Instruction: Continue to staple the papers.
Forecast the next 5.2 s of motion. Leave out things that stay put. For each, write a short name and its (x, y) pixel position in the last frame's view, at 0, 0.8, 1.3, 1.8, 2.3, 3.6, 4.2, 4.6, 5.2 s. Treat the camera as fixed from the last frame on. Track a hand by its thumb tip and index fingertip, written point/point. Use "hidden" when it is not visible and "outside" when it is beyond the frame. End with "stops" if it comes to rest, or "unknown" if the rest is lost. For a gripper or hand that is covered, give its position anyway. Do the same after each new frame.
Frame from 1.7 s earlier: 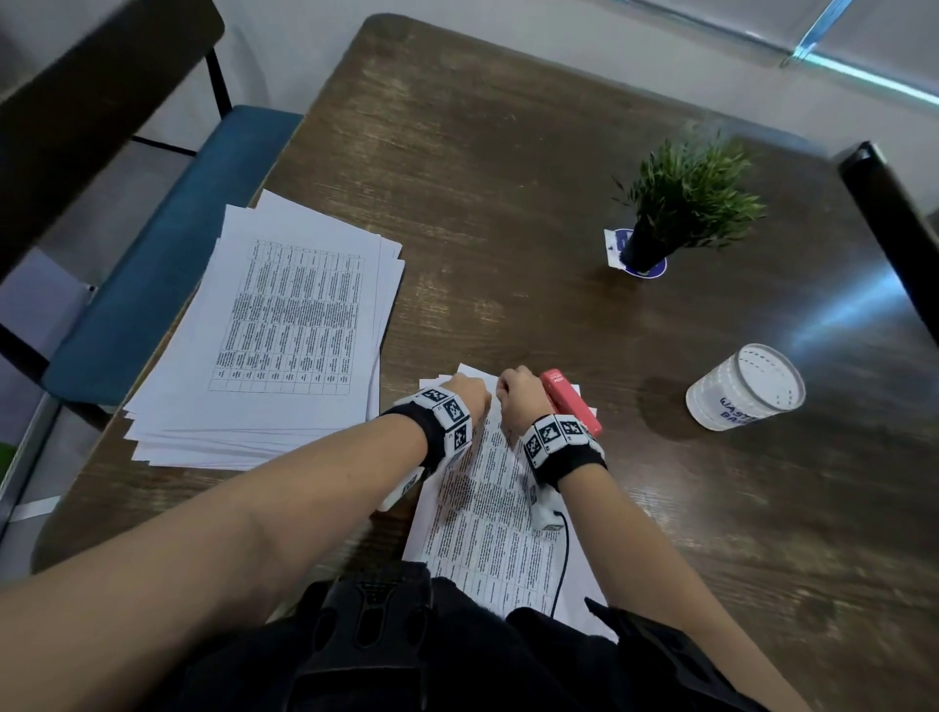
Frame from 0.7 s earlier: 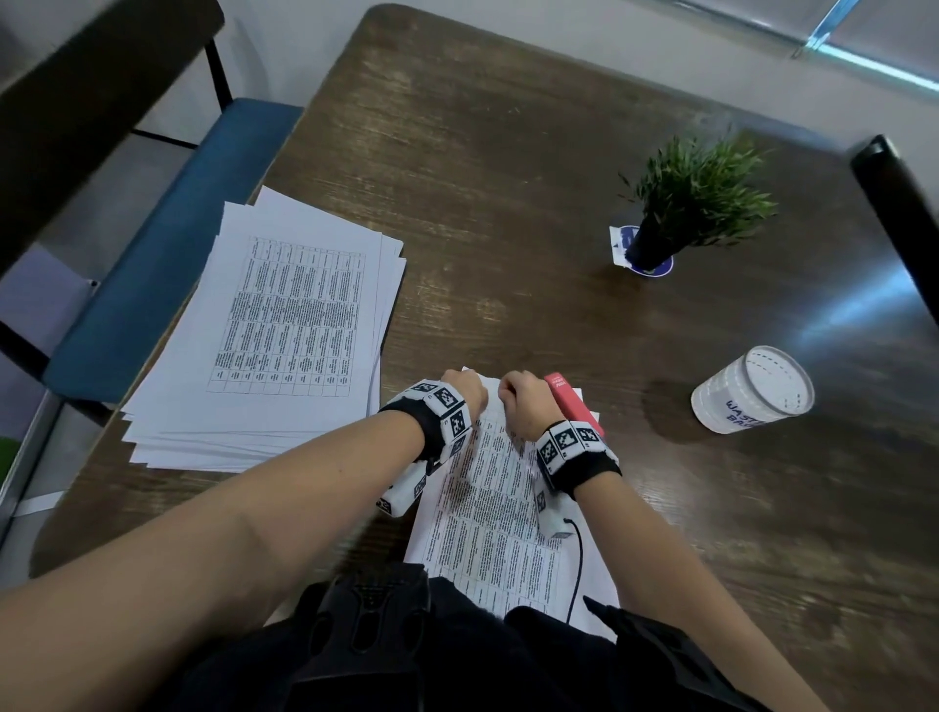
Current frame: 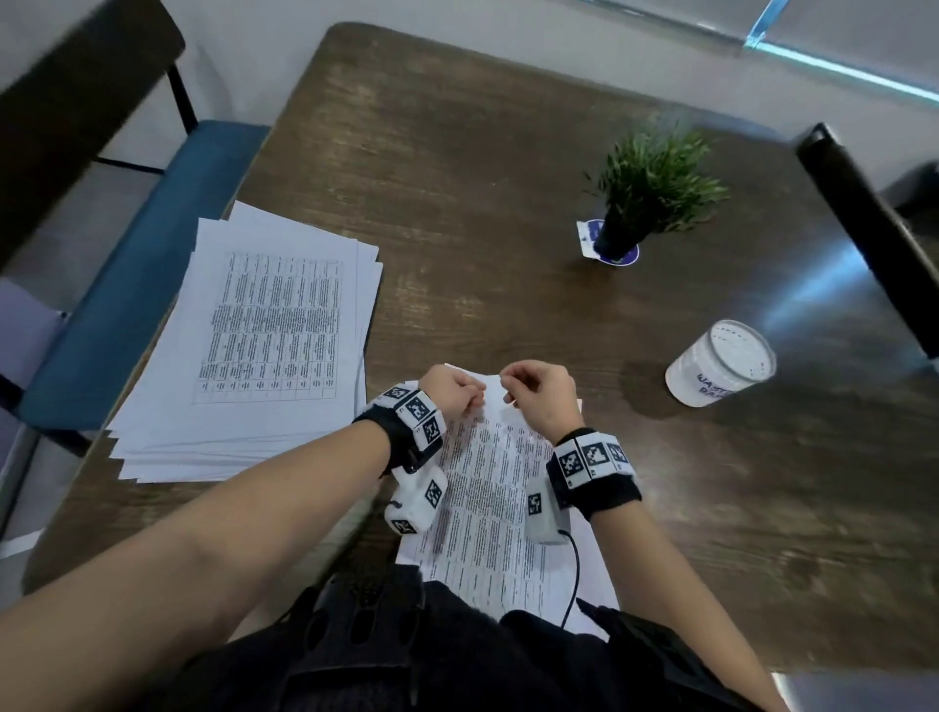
thin set of printed sheets: (491, 502) (508, 530) (508, 530) (508, 530) (508, 530) (508, 507) (521, 452) (593, 305) (627, 316)
left hand: (470, 390)/(481, 396) (541, 421)/(555, 424) (693, 357)/(700, 362) (768, 327)/(765, 329) (667, 329)/(676, 328) (490, 448)/(410, 422) (528, 415)/(480, 359) (561, 263)/(465, 221) (581, 226)/(549, 187)
right hand: (508, 378)/(501, 380) (605, 410)/(601, 412) (663, 464)/(674, 444) (686, 461)/(686, 452) (667, 447)/(664, 456) (541, 447)/(590, 427) (551, 408)/(577, 394) (610, 316)/(617, 292) (640, 279)/(661, 246)

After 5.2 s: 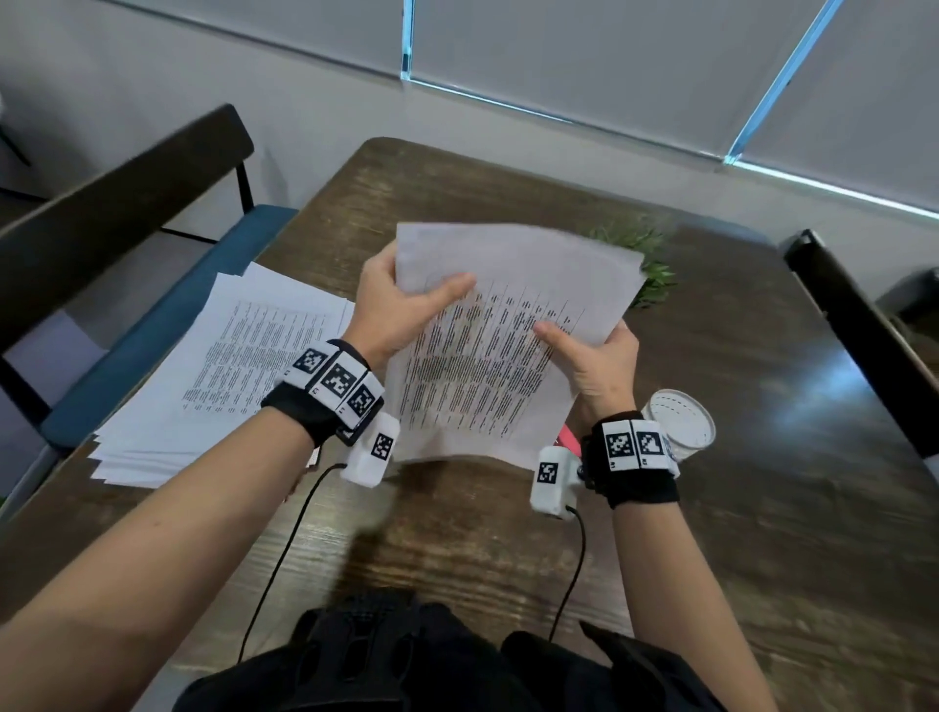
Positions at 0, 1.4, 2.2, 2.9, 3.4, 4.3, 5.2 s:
pink stapler: (569, 440) (569, 440) (554, 429) (547, 424) (541, 365) (506, 365) (547, 429)
thin set of printed sheets: (491, 349) (480, 338) (471, 361) (421, 498) (433, 513) (449, 512) (420, 467)
left hand: (471, 280)/(448, 251) (455, 322)/(444, 303) (440, 369)/(429, 347) (399, 485)/(366, 485) (410, 501)/(378, 500) (462, 396)/(466, 412) (418, 347)/(423, 357)
right hand: (534, 330)/(561, 306) (510, 346)/(530, 324) (493, 381)/(508, 364) (544, 437)/(567, 436) (507, 383)/(526, 379) (477, 392)/(492, 379) (535, 437)/(566, 443)

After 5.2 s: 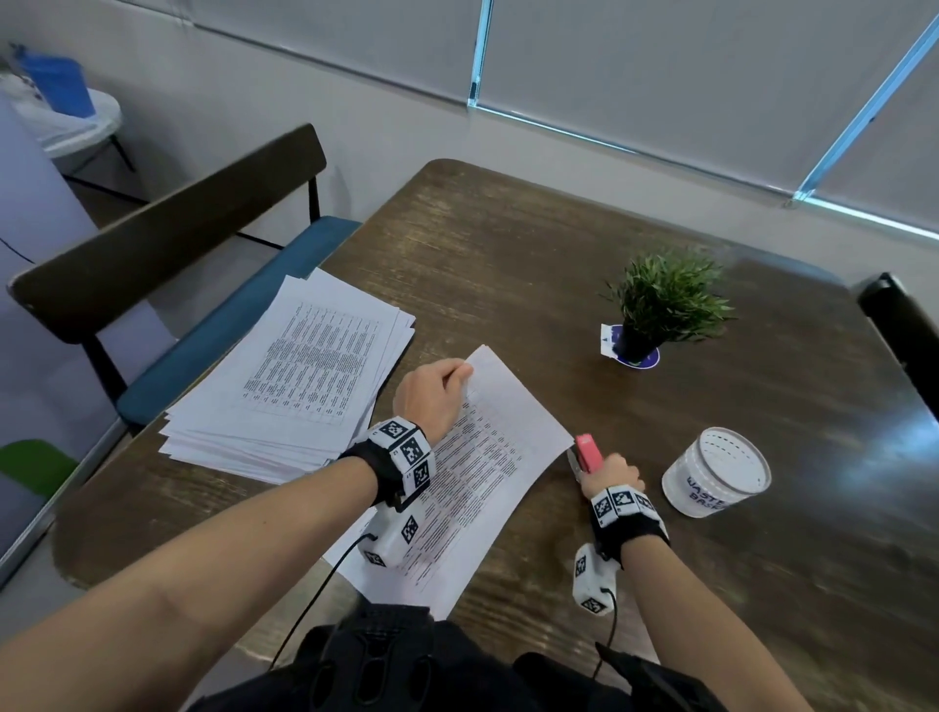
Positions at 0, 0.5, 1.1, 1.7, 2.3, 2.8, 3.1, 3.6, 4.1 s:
pink stapler: (587, 455) (578, 469) (578, 469) (578, 469) (584, 451) (597, 332) (586, 343) (574, 351) (563, 359)
thin set of printed sheets: (458, 477) (503, 390) (510, 368) (497, 369) (441, 466) (454, 493) (453, 495) (455, 510) (456, 520)
left hand: (466, 359)/(470, 370) (463, 284)/(472, 291) (499, 320)/(484, 303) (470, 352)/(461, 340) (451, 419)/(427, 409) (476, 454)/(458, 442) (478, 456)/(461, 442) (486, 467)/(471, 452) (480, 485)/(465, 467)
right hand: (573, 462)/(605, 472) (565, 354)/(561, 365) (536, 362)/(561, 344) (524, 367)/(541, 350) (569, 443)/(606, 451) (609, 297)/(604, 307) (599, 304)/(595, 311) (593, 315)/(574, 329) (582, 320)/(556, 347)

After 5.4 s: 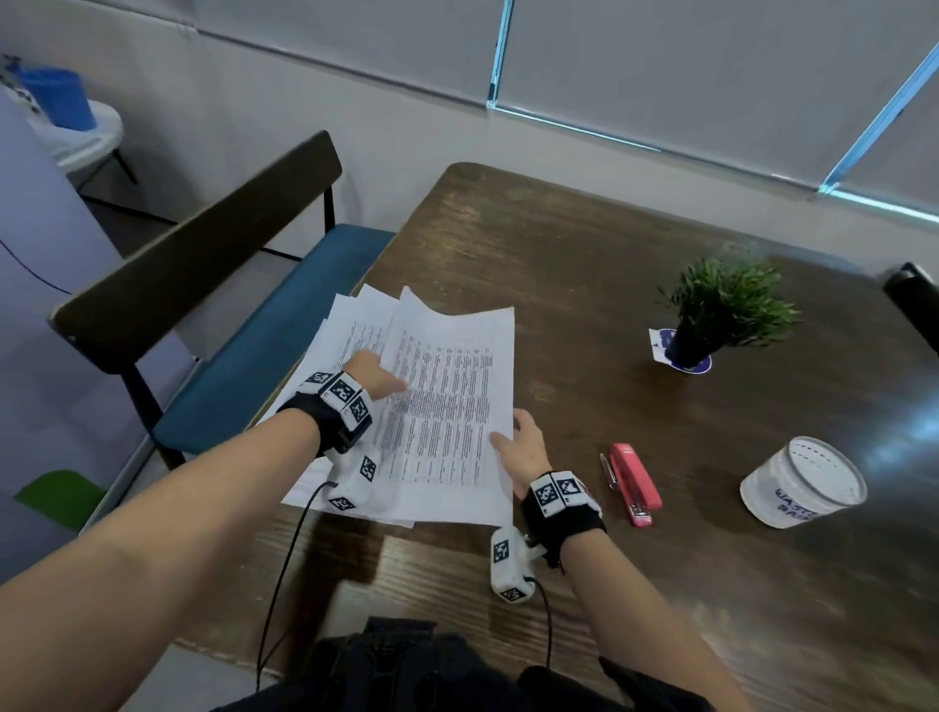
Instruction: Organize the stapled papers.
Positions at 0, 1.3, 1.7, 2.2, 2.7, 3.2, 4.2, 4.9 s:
thin set of printed sheets: (436, 415) (386, 421) (411, 442) (433, 466) (442, 460) (464, 524) (478, 490) (537, 330)
thick stack of printed papers: (340, 341) (371, 423) (394, 444) (419, 468) (432, 462) (452, 523) (457, 542) (457, 542)
left hand: (403, 384)/(390, 377) (361, 425)/(315, 416) (385, 434)/(343, 427) (420, 411)/(384, 401) (426, 427)/(411, 399) (451, 482)/(435, 444) (465, 409)/(457, 400) (511, 280)/(500, 246)
right hand: (495, 435)/(498, 417) (441, 434)/(456, 437) (457, 464)/(477, 471) (487, 445)/(508, 461) (497, 425)/(523, 446) (473, 436)/(502, 369) (540, 393)/(602, 411) (584, 320)/(609, 304)

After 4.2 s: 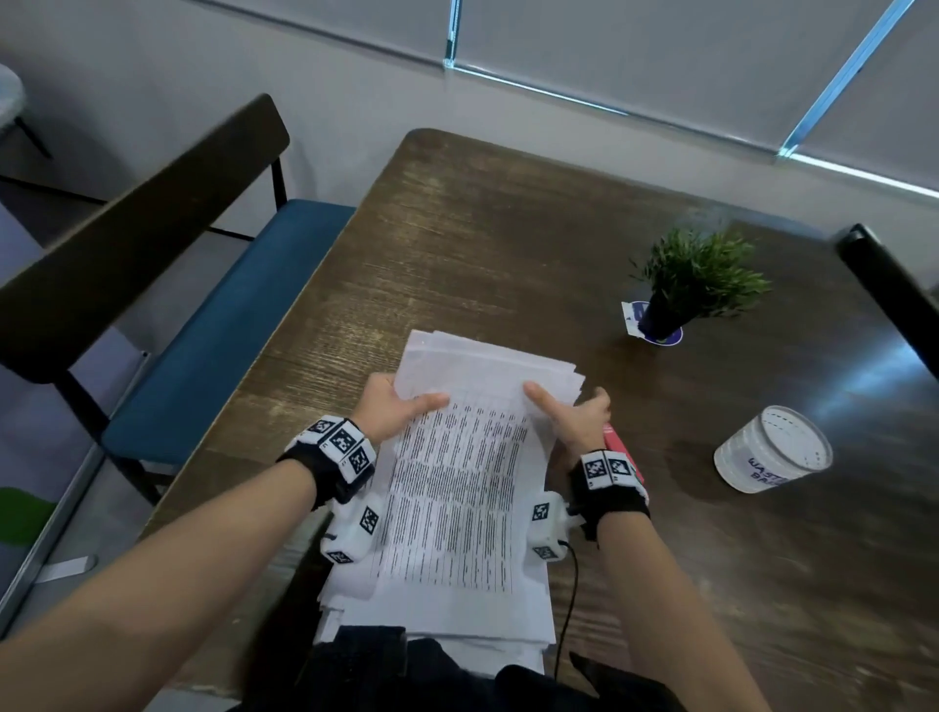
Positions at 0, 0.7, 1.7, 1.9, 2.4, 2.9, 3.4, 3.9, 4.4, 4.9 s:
thin set of printed sheets: (462, 484) (519, 322) (502, 354) (520, 364) (495, 497) (462, 510) (489, 481) (578, 315) (511, 410) (506, 413)
left hand: (444, 403)/(434, 393) (489, 269)/(475, 231) (476, 270)/(465, 250) (460, 289)/(446, 273) (396, 417)/(388, 436) (437, 456)/(398, 423) (471, 437)/(463, 415) (512, 310)/(501, 303) (475, 254)/(459, 245) (467, 301)/(437, 250)
right hand: (521, 381)/(582, 392) (568, 308)/(594, 290) (528, 367)/(543, 349) (551, 373)/(563, 360) (534, 483)/(546, 471) (498, 482)/(545, 487) (527, 463)/(552, 465) (572, 363)/(596, 345) (551, 392)/(574, 368) (545, 388)/(566, 369)

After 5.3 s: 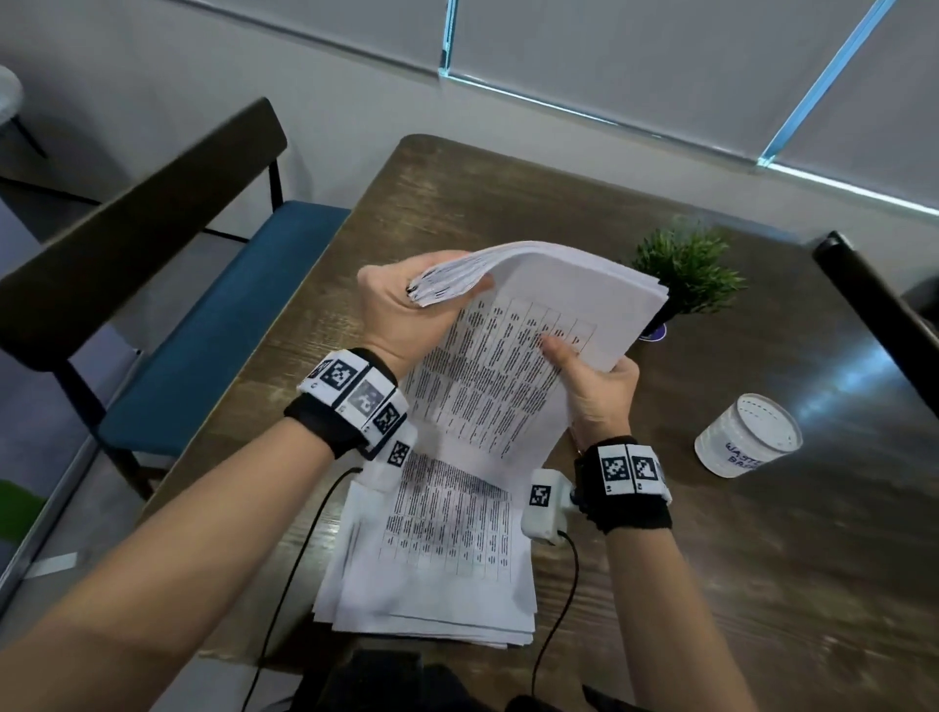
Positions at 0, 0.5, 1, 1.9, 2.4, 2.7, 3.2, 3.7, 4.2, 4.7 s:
thin set of printed sheets: (506, 360) (524, 356) (615, 360) (491, 422) (478, 442) (477, 504) stops
thick stack of printed papers: (440, 536) (440, 536) (445, 512) (380, 385) (395, 302) (453, 258) (546, 321) (540, 358) (526, 355) (523, 361)
left hand: (487, 272)/(468, 248) (458, 251)/(429, 236) (430, 465)/(355, 425) (366, 363)/(353, 353) (367, 282)/(366, 261) (442, 248)/(423, 224) (523, 306)/(498, 278) (531, 275)/(519, 253) (501, 316)/(486, 302) (510, 316)/(491, 301)
right hand: (541, 348)/(556, 332) (550, 401)/(554, 400) (616, 417)/(622, 412) (527, 447)/(531, 445) (514, 462)/(529, 471) (535, 412)/(570, 402) (576, 328)/(592, 307) (582, 316)/(601, 300) (576, 327)/(608, 303) (641, 269)/(635, 258)

